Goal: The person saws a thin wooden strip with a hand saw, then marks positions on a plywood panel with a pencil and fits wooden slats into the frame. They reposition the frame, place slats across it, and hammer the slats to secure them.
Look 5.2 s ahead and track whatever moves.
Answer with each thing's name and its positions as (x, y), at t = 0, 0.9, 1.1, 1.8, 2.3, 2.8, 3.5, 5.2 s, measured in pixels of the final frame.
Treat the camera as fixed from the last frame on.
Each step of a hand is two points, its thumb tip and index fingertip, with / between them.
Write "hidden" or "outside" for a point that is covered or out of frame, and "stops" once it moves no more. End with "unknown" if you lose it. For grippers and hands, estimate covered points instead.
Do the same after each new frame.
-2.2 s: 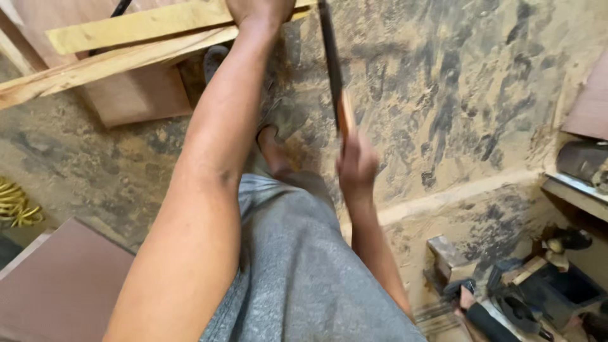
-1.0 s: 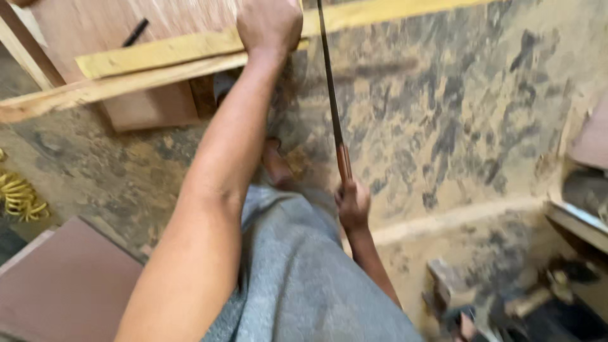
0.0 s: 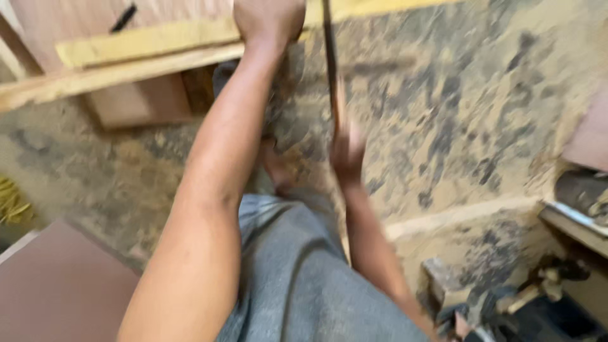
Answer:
hand saw with orange handle: (333, 81) (334, 35) (329, 52) (333, 77) (328, 64) (326, 18) (326, 72) hidden
long yellow wooden strip: (260, 31) (280, 20) (269, 30) (295, 27) (290, 16) (300, 3) (289, 13) hidden
right hand: (340, 142)/(341, 135) (346, 99)/(333, 111) (332, 104)/(319, 121) (339, 159)/(342, 139) (334, 149)/(330, 151) (332, 110)/(324, 127) (344, 152)/(334, 158) (347, 48)/(321, 74)

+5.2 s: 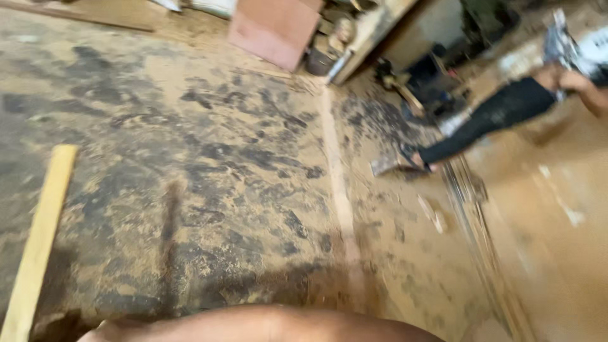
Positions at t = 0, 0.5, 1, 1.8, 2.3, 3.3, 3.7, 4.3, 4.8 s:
hand saw with orange handle: hidden hidden (171, 311) (60, 318) (74, 316) (58, 319) (78, 322) (31, 323) (28, 330)
right hand: outside outside (235, 304)/(234, 309) (156, 301)/(163, 303) (159, 298)/(172, 309) (150, 306)/(152, 310) (165, 309)/(148, 310) (129, 306)/(137, 311) (124, 315)/(141, 319)

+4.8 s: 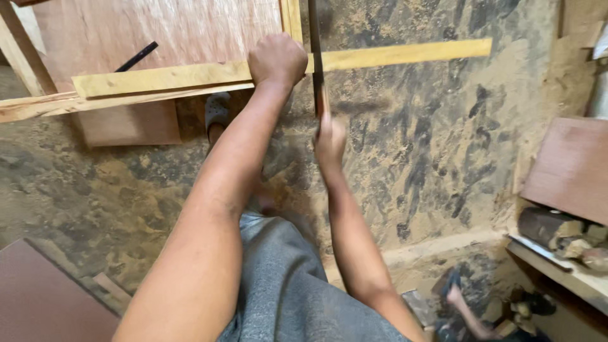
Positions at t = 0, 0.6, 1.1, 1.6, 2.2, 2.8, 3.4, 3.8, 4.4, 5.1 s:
hand saw with orange handle: (318, 66) (317, 65) (320, 62) (319, 97) (332, 193) (327, 174) (302, 173) (296, 203) (296, 155) (290, 142)
long yellow wooden strip: (280, 66) (276, 69) (247, 75) (195, 81) (200, 70) (167, 71) (222, 120) (186, 162) (223, 138) (234, 91)
left hand: (289, 44)/(285, 56) (287, 46)/(286, 59) (291, 47)/(287, 57) (292, 45)/(287, 55) (293, 34)/(279, 21) (215, 71)/(208, 53) (261, 124)/(258, 108) (213, 175)/(218, 165) (234, 138)/(239, 129) (237, 85)/(231, 63)
right hand: (325, 133)/(317, 143) (324, 115)/(316, 131) (325, 113)/(320, 127) (330, 139)/(318, 157) (337, 185)/(335, 204) (340, 184)/(339, 205) (311, 208)/(310, 232) (310, 216)/(302, 240) (282, 178)/(278, 185) (273, 173)/(271, 181)

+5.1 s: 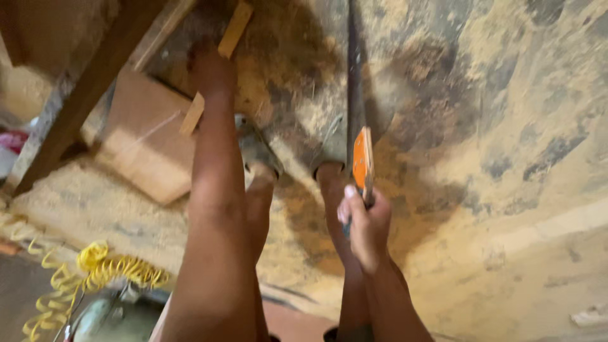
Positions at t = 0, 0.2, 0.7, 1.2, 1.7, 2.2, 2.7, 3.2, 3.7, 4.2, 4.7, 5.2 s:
hand saw with orange handle: (358, 114) (367, 111) (387, 125) outside hidden hidden hidden hidden hidden hidden hidden hidden
long yellow wooden strip: (217, 68) (218, 66) (250, 94) outside hidden hidden hidden hidden hidden hidden outside outside
left hand: (232, 44)/(196, 14) (235, 56)/(190, 27) (247, 106)/(248, 93) (261, 266)/(255, 216) unknown
right hand: (350, 188)/(353, 203) (360, 199)/(360, 207) (369, 192)/(366, 202) (478, 183)/(460, 201) unknown

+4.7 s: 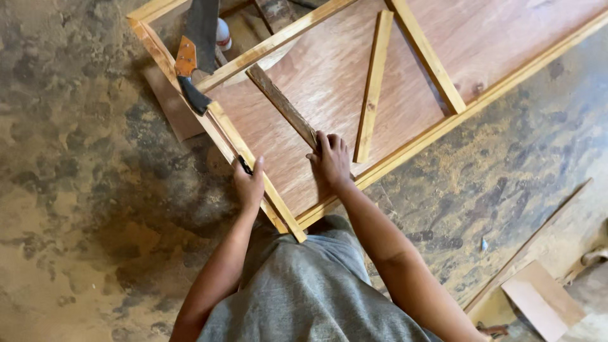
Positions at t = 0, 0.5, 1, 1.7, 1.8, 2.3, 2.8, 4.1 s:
long yellow wooden strip: (257, 173) (272, 156) (276, 162) (272, 160) (271, 162) (268, 167) (385, 183) (497, 68)
black pencil: (245, 165) (259, 146) (263, 155) (261, 156) (259, 157) (255, 164) (379, 180) (424, 131)
wooden slat with dark weathered face: (295, 119) (347, 83) (328, 92) (332, 104) (332, 103) (328, 113) stops
left hand: (261, 159)/(249, 155) (272, 139)/(258, 136) (275, 147)/(268, 149) (274, 150)/(258, 149) (273, 151)/(258, 154) (269, 158)/(245, 156) (393, 178)/(368, 166) (423, 125)/(412, 124)
right hand: (309, 154)/(319, 133) (355, 114)/(362, 102) (338, 128)/(344, 116) (348, 143)/(352, 127) (347, 145)/(352, 128) (390, 110)/(396, 102) (382, 212)/(381, 193) (493, 94)/(488, 92)

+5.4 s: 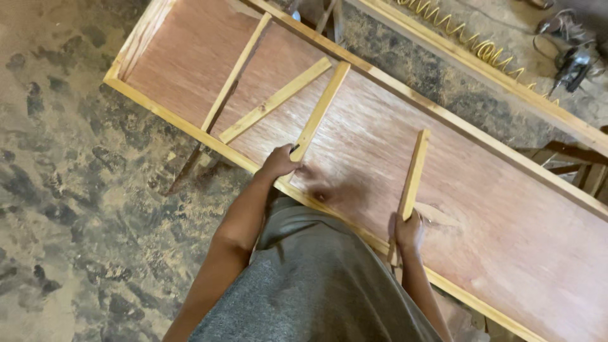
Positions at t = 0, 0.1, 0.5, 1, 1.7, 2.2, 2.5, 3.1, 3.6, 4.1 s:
long yellow wooden strip: (409, 195) (411, 197) (412, 199) (415, 179) (416, 173) (397, 182) stops
black pencil: (293, 150) (292, 149) (327, 169) (344, 170) (295, 203) (200, 219) (161, 232) (80, 206) (41, 126) (23, 71)
yellow wooden slat: (318, 114) (316, 117) (345, 135) (339, 137) stops
left hand: (304, 164)/(298, 152) (304, 161)/(304, 154) (341, 183)/(342, 168) (336, 170)/(332, 161) (299, 211)/(293, 196) (204, 223)/(201, 212) (164, 232)/(162, 229) (85, 202)/(87, 202) (49, 123)/(55, 121) (30, 73)/(36, 78)
right hand: (398, 212)/(406, 209) (399, 214)/(406, 212) (402, 218)/(405, 218) (406, 195)/(410, 193) (406, 181)/(413, 181) (328, 168)/(348, 159) (270, 169)/(280, 156) (203, 162)/(229, 154) (207, 158)/(232, 164) (120, 157)/(146, 160)

